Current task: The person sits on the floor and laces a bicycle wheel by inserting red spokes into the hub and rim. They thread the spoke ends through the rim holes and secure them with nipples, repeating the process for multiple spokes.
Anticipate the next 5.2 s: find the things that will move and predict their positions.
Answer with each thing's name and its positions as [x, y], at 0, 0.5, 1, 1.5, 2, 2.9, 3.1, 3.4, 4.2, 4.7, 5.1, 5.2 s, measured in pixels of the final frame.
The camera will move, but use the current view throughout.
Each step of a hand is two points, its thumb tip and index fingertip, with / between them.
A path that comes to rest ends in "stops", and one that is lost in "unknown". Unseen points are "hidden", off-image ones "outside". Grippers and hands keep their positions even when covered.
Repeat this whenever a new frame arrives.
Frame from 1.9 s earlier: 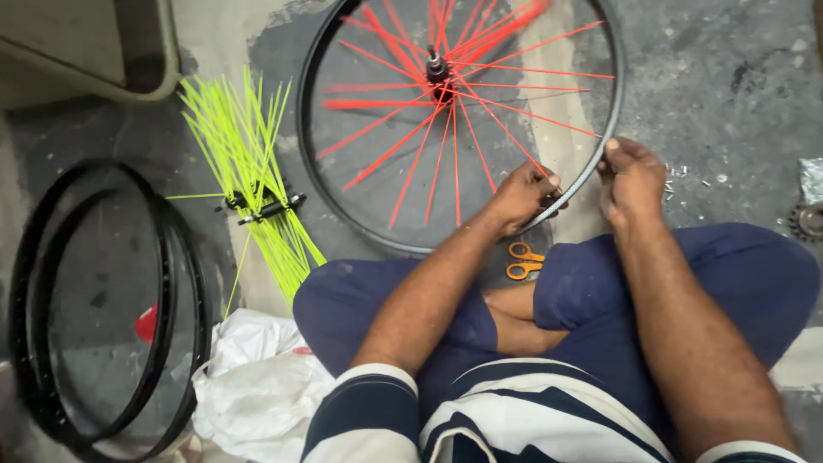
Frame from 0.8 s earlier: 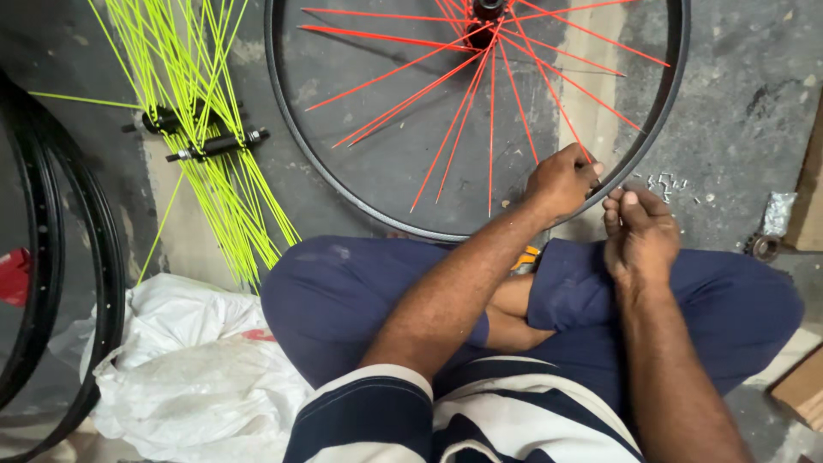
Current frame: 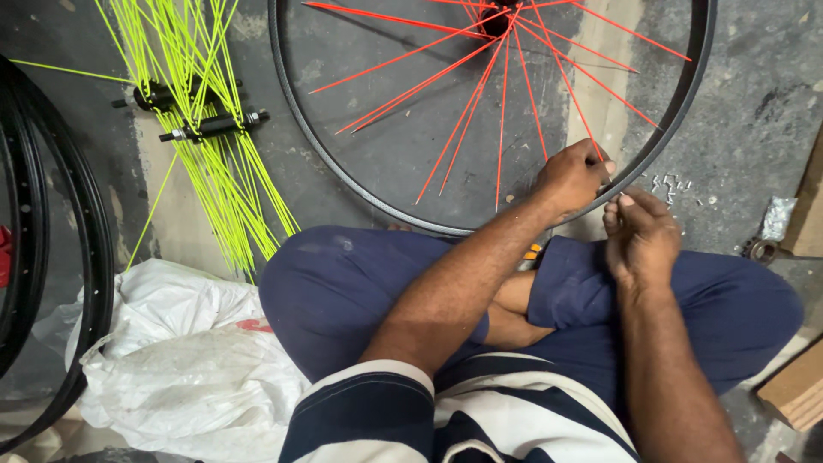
bicycle wheel with black rim and red spokes: [494, 23] [494, 22] [497, 12] [490, 18] [499, 16] [505, 7] [506, 9] [506, 6] [505, 9] [509, 8] stops
left hand: [612, 165]/[603, 166] [611, 165]/[599, 166] [610, 174]/[600, 163] [602, 172]/[581, 153] [612, 169]/[589, 154] [611, 178]/[602, 172] [609, 178]/[604, 169] [610, 175]/[603, 169] [613, 174]/[604, 167] stops
right hand: [625, 197]/[627, 191] [609, 192]/[618, 187] [609, 189]/[620, 187] [596, 192]/[605, 182] [597, 192]/[606, 182] [600, 190]/[610, 180] [600, 190]/[611, 180] [601, 188]/[612, 179] [603, 189]/[612, 179] [604, 189]/[618, 177] stops

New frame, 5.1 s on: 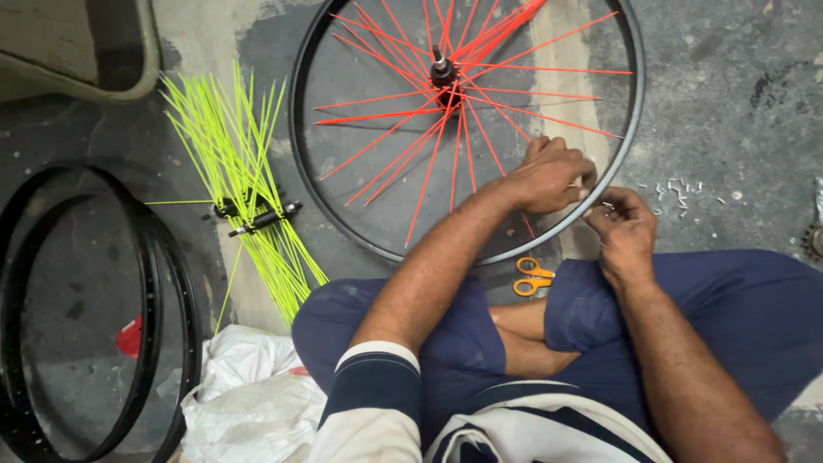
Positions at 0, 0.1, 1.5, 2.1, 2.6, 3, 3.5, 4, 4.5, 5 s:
bicycle wheel with black rim and red spokes: [450, 86] [449, 82] [452, 91] [467, 101] [468, 111] [460, 110] [463, 94] [452, 110] [461, 119] [472, 112]
left hand: [584, 194]/[586, 184] [587, 192]/[585, 185] [546, 127]/[529, 113] [497, 100]/[485, 84] [429, 133]/[429, 128] [480, 165]/[471, 170] [418, 98]/[424, 90] [393, 110]/[385, 113] [520, 199]/[530, 206] [560, 219]/[552, 224]
right hand: [583, 208]/[595, 193] [583, 206]/[595, 193] [591, 201]/[595, 181] [613, 197]/[621, 186] [604, 185]/[608, 183] [599, 184]/[602, 182] [589, 186]/[589, 191] [588, 185]/[588, 193] [582, 197]/[589, 199] [626, 175]/[620, 177]

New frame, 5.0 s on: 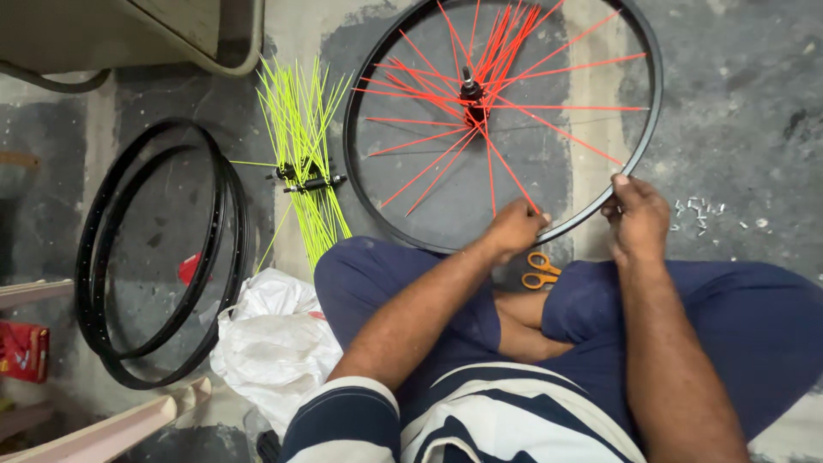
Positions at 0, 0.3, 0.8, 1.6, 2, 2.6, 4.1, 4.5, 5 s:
bicycle wheel with black rim and red spokes: [481, 104] [477, 99] [473, 88] [471, 86] [467, 87] [458, 91] [450, 87] [454, 91] [458, 90]
left hand: [552, 215]/[546, 220] [573, 195]/[574, 206] [584, 180]/[586, 186] [589, 172]/[589, 181] [582, 170]/[583, 180] [554, 180]/[557, 168] [565, 182]/[571, 164] [568, 182]/[574, 169] [568, 182]/[574, 173]
right hand: [619, 179]/[615, 181] [632, 186]/[631, 182] [635, 184]/[629, 175] [597, 192]/[606, 185] [592, 196]/[601, 190] [580, 201]/[590, 191] [566, 196]/[577, 184] [566, 198]/[577, 188] [572, 201]/[579, 192]

